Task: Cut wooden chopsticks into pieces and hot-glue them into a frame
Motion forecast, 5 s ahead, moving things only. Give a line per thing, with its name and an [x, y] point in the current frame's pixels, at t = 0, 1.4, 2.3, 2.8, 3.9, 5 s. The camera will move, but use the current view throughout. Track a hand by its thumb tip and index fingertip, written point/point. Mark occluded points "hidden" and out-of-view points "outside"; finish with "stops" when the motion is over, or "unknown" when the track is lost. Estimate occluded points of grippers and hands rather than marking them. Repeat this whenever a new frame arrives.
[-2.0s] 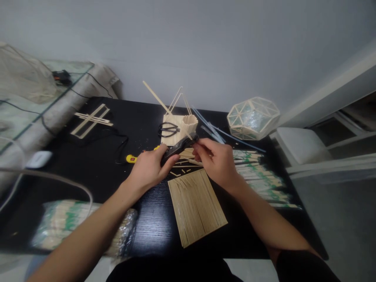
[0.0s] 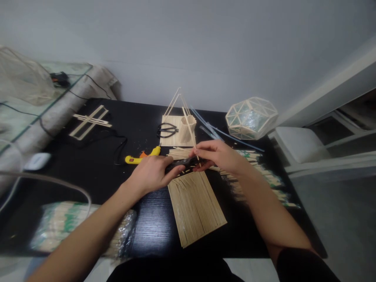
black cutting shears: [180, 163] [152, 133] [174, 142] [178, 148] stops
wooden chopstick: [191, 135] [170, 160] [160, 168] [155, 182] hidden hidden
left hand: [182, 166]/[170, 172] [172, 152]/[164, 152] [164, 155]/[162, 149] [164, 159]/[164, 150] [164, 159]/[164, 151] [164, 160]/[165, 153]
right hand: [190, 152]/[191, 157] [167, 178]/[171, 180] [185, 149]/[187, 144] [185, 150]/[187, 148] stops

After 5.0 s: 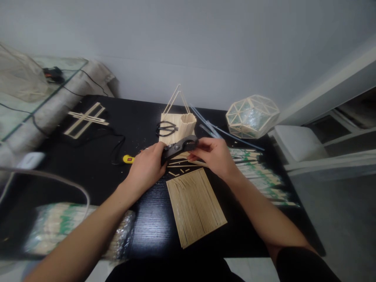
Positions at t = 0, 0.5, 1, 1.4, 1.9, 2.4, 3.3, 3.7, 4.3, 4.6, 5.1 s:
black cutting shears: [178, 147] [165, 136] [154, 130] [154, 130] [151, 128] [153, 129] [152, 130] [174, 151] [178, 156] stops
wooden chopstick: hidden [153, 172] [157, 161] [159, 161] [165, 164] [168, 163] [168, 163] [182, 141] stops
left hand: [163, 159]/[164, 152] [165, 149]/[162, 149] [166, 146]/[162, 146] [168, 146]/[163, 147] [170, 145]/[163, 145] [171, 147]/[165, 148] [171, 146]/[166, 149] [181, 171]/[178, 154] stops
right hand: [184, 149]/[188, 149] [185, 151]/[184, 147] [190, 175]/[189, 177] [185, 176]/[183, 174] [169, 178]/[171, 173] [167, 181]/[172, 172] [167, 179]/[172, 168] [181, 158]/[188, 148] [178, 162]/[183, 152] [178, 164]/[184, 152] [179, 161]/[191, 150]

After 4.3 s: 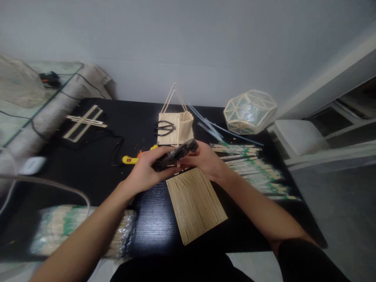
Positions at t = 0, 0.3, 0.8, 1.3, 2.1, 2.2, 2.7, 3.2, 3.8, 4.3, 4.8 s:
black cutting shears: [176, 154] [176, 155] [176, 155] [165, 138] [174, 146] [174, 146] [176, 146] [175, 148] [167, 140] [171, 141] [170, 146]
wooden chopstick: [179, 139] [178, 140] [178, 139] [188, 123] [184, 128] [183, 128] [182, 127] [180, 125] [163, 114] [166, 113] [172, 123]
left hand: [180, 169]/[179, 154] [180, 168]/[179, 153] [179, 169]/[178, 153] [161, 147]/[161, 138] [162, 157]/[164, 147] [162, 158]/[163, 150] [160, 159]/[163, 156] [157, 160]/[161, 156] [159, 150]/[157, 148] [167, 150]/[161, 149] [170, 150]/[160, 160]
right hand: [176, 161]/[181, 150] [176, 162]/[182, 151] [176, 159]/[188, 148] [186, 144]/[202, 139] [195, 143]/[198, 147] [195, 143]/[198, 147] [194, 144]/[197, 148] [193, 144]/[197, 147] [189, 153]/[189, 148] [188, 176]/[186, 177] [179, 157]/[182, 150]

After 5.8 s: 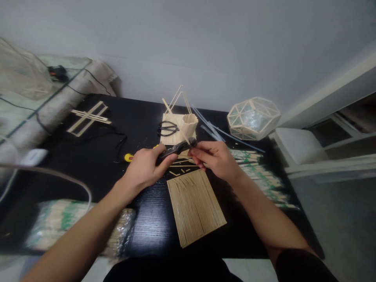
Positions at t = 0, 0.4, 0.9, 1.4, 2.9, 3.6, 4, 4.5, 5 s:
black cutting shears: [177, 149] [177, 150] [180, 160] [180, 159] [173, 142] [178, 148] stops
wooden chopstick: [177, 122] [181, 125] [194, 140] [194, 139] hidden hidden hidden hidden hidden
left hand: [173, 155]/[162, 162] [174, 154]/[163, 161] [183, 165]/[165, 169] [182, 164]/[163, 167] [165, 153]/[163, 152] [166, 157]/[165, 151] [166, 157]/[164, 151] [167, 158]/[166, 152] [167, 157]/[165, 155]
right hand: [190, 149]/[191, 159] [188, 153]/[187, 150] [189, 149]/[191, 155] [190, 148]/[192, 153] [186, 154]/[187, 150] [187, 149]/[190, 148] stops

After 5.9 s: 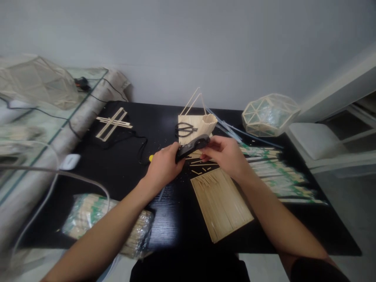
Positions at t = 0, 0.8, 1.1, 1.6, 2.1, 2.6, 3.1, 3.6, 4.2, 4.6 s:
black cutting shears: [193, 146] [190, 152] [189, 155] [190, 155] [190, 156] [190, 156] [190, 157] [190, 156] [199, 151] [198, 151]
left hand: [179, 157]/[179, 155] [176, 162]/[177, 158] [174, 164]/[176, 160] [175, 164]/[176, 160] [174, 164]/[175, 162] [174, 164]/[175, 162] [175, 164]/[176, 162] [175, 165]/[177, 161] [186, 161]/[186, 159] [186, 161]/[186, 161]
right hand: [196, 148]/[200, 148] [194, 151]/[198, 153] [192, 153]/[195, 153] [193, 152]/[196, 154] [193, 152]/[196, 154] [194, 153]/[196, 154] [192, 152]/[196, 154] [193, 152]/[197, 155] [204, 149]/[209, 152] [207, 150]/[210, 152]

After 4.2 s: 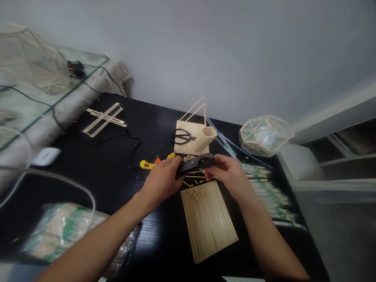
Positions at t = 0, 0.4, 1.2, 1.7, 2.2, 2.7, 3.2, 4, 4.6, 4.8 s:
black cutting shears: [194, 163] [194, 163] [192, 163] [191, 163] [174, 144] [177, 145] [179, 147] [190, 169] stops
wooden chopstick: hidden hidden hidden hidden [183, 168] [186, 172] [187, 172] [198, 158] stops
short chopstick piece: hidden hidden hidden hidden [192, 168] [189, 180] [189, 183] hidden hidden hidden
left hand: [180, 172]/[181, 169] [180, 172]/[180, 172] [180, 171]/[181, 169] [181, 171]/[181, 170] [186, 161]/[180, 167] [188, 162]/[183, 166] [189, 164]/[185, 166] [195, 184]/[196, 168] stops
right hand: [202, 166]/[205, 168] [206, 168]/[207, 168] [204, 170]/[207, 170] [202, 170]/[206, 169] [193, 173]/[192, 170] [186, 184]/[189, 178] [186, 185]/[190, 173] [196, 174]/[199, 162] [195, 175]/[199, 164] [194, 177]/[199, 164]

